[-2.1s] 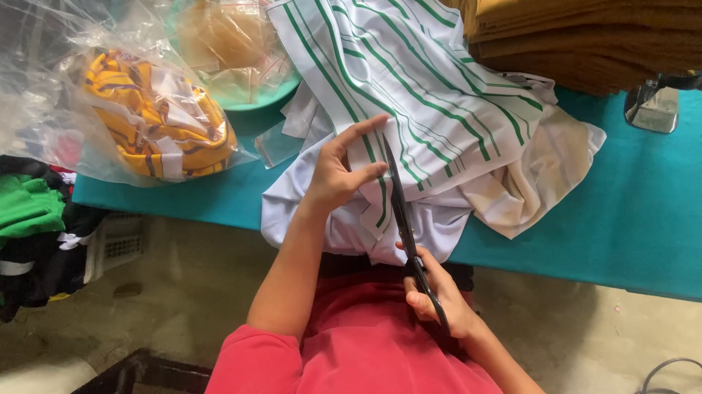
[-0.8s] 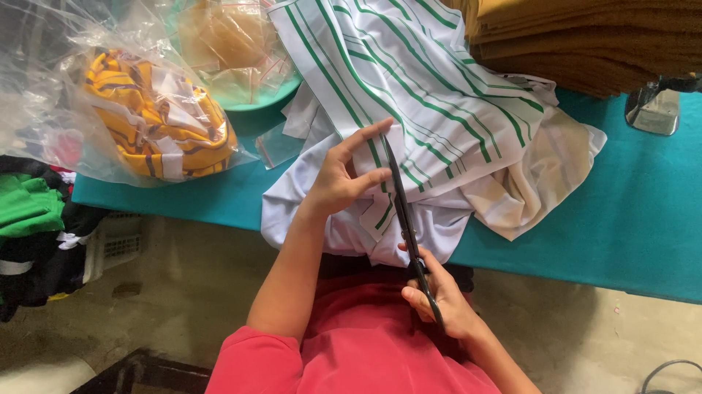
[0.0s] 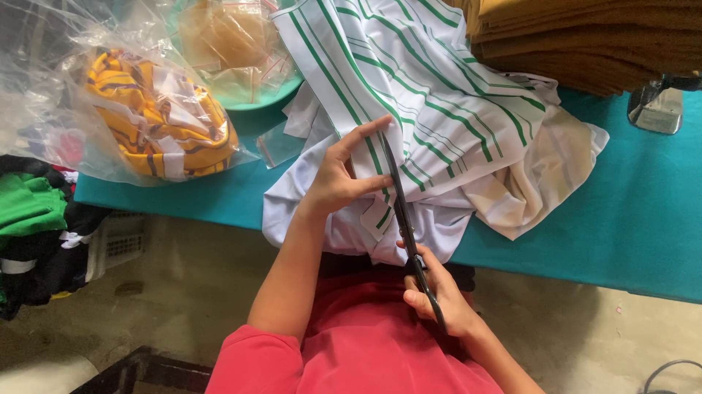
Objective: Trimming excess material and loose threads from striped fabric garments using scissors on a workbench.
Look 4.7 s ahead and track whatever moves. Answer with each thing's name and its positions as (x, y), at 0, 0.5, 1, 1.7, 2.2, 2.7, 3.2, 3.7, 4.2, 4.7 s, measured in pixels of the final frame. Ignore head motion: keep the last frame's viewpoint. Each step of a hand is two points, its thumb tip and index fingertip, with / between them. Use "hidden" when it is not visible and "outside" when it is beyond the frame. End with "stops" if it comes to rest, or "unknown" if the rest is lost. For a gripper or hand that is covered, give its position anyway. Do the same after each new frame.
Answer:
left hand: (393, 180)/(386, 123) (395, 184)/(384, 118) (398, 188)/(383, 114) (398, 190)/(384, 118) (395, 182)/(387, 121) (383, 158)/(388, 126) (392, 177)/(385, 120) (398, 192)/(382, 112) (399, 193)/(382, 114) (391, 176)/(386, 121)

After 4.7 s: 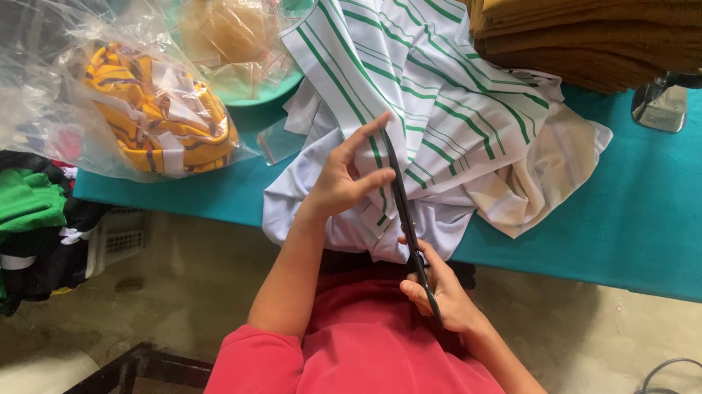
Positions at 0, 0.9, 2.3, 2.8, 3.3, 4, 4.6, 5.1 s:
left hand: (392, 174)/(387, 118) (392, 179)/(382, 112) (391, 170)/(387, 117) (396, 188)/(381, 109) (397, 190)/(379, 109) (397, 194)/(381, 113) (400, 196)/(379, 110) (388, 166)/(383, 116)

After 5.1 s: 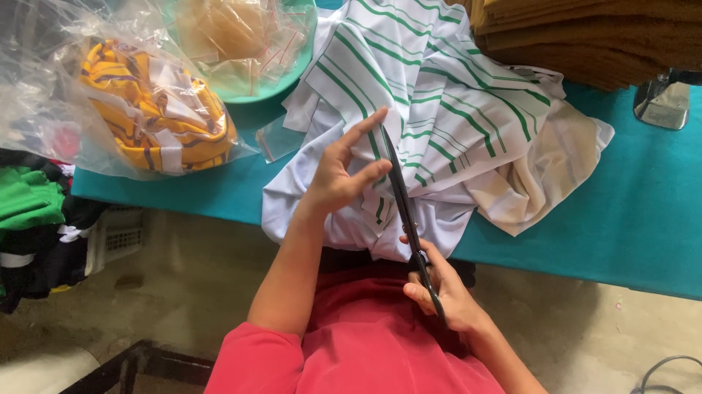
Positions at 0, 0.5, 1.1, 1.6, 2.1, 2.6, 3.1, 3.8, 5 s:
left hand: (388, 164)/(383, 114) (397, 178)/(378, 104) (395, 183)/(375, 104) (398, 189)/(375, 106) (391, 170)/(381, 109) (393, 174)/(378, 106) (395, 182)/(378, 106) (385, 160)/(378, 105) (386, 164)/(374, 95)
right hand: (402, 288)/(399, 240) (407, 294)/(396, 237) (408, 291)/(396, 241) (410, 294)/(399, 237) (414, 293)/(400, 238) (412, 295)/(399, 240) (404, 287)/(399, 240) (412, 299)/(407, 231) (417, 290)/(413, 227)

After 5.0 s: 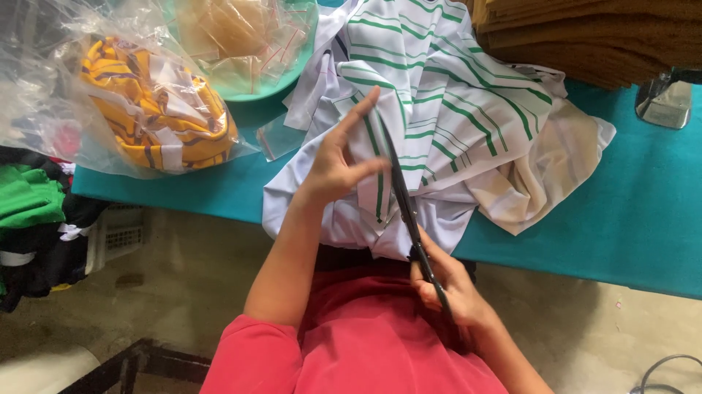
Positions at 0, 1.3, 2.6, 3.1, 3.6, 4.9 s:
black scissors: (410, 221) (452, 23) (414, 95) (425, 94) stops
white garment with green stripes: (427, 98) (411, 88) (407, 26) (407, 23) (401, 25) (393, 22)
left hand: (388, 162)/(376, 92) (345, 52)/(346, 3) (357, 65)/(374, 60) (322, 38)/(349, 11) (333, 65)/(367, 64) (344, 48)/(347, 6)
right hand: (418, 289)/(415, 225) (454, 84)/(462, 7) (441, 142)/(417, 102) (459, 155)/(415, 112) (456, 137)/(414, 114) (449, 146)/(414, 113)

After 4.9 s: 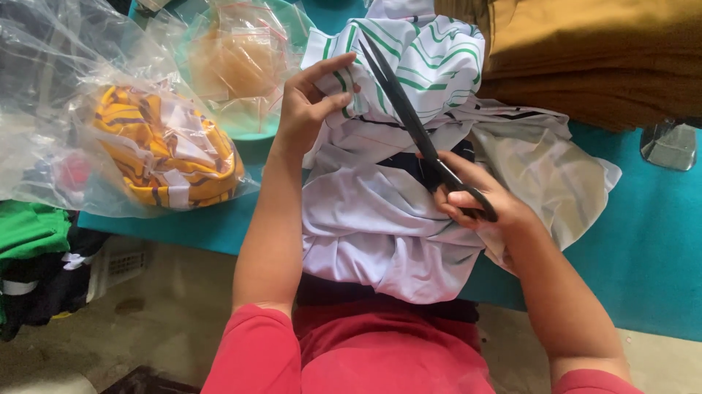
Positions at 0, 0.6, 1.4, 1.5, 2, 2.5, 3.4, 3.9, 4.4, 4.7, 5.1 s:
black scissors: (423, 143) (436, 191) (428, 183) (424, 178) (409, 165) (391, 165) (403, 161) (402, 160) (400, 161) stops
left hand: (348, 97)/(352, 59) (340, 79)/(341, 52) (344, 96)/(343, 47) (349, 99)/(340, 43) (362, 103)/(342, 39) (336, 76)/(328, 32) (344, 87)/(335, 40) (344, 81)/(339, 50) (351, 81)/(346, 50) (353, 92)/(340, 44) (354, 95)/(336, 38)
right hand: (452, 197)/(418, 158) (471, 245)/(431, 200) (468, 227)/(425, 189) (464, 218)/(417, 186) (435, 218)/(406, 177) (410, 214)/(391, 165) (428, 210)/(402, 171) (425, 212)/(398, 170) (422, 210)/(397, 172) (426, 214)/(402, 171) (420, 220)/(397, 173)

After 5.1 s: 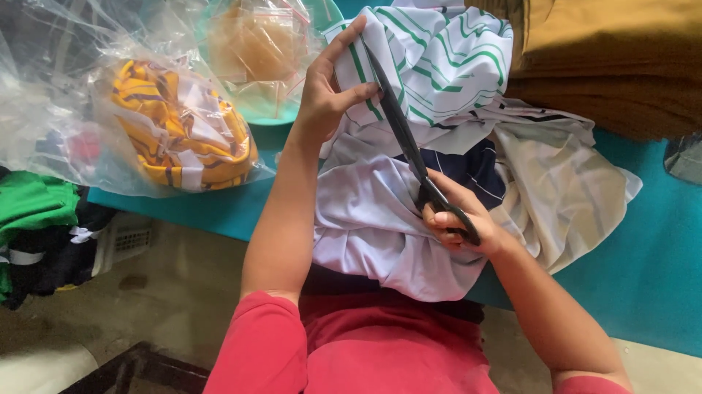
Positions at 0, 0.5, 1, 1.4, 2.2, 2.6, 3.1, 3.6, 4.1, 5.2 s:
left hand: (377, 86)/(364, 24) (383, 84)/(367, 32) (390, 88)/(372, 29) (400, 98)/(380, 31) (402, 104)/(383, 31) (382, 77)/(378, 33) (400, 102)/(376, 27) (400, 106)/(380, 30) (402, 111)/(381, 30) (395, 103)/(380, 29)
right hand: (436, 219)/(414, 169) (441, 216)/(416, 167) (440, 220)/(414, 169) (433, 215)/(413, 169) (422, 212)/(414, 173) (423, 212)/(412, 174) (429, 218)/(413, 175) (423, 214)/(413, 175) (421, 213)/(410, 175) (427, 218)/(412, 174)

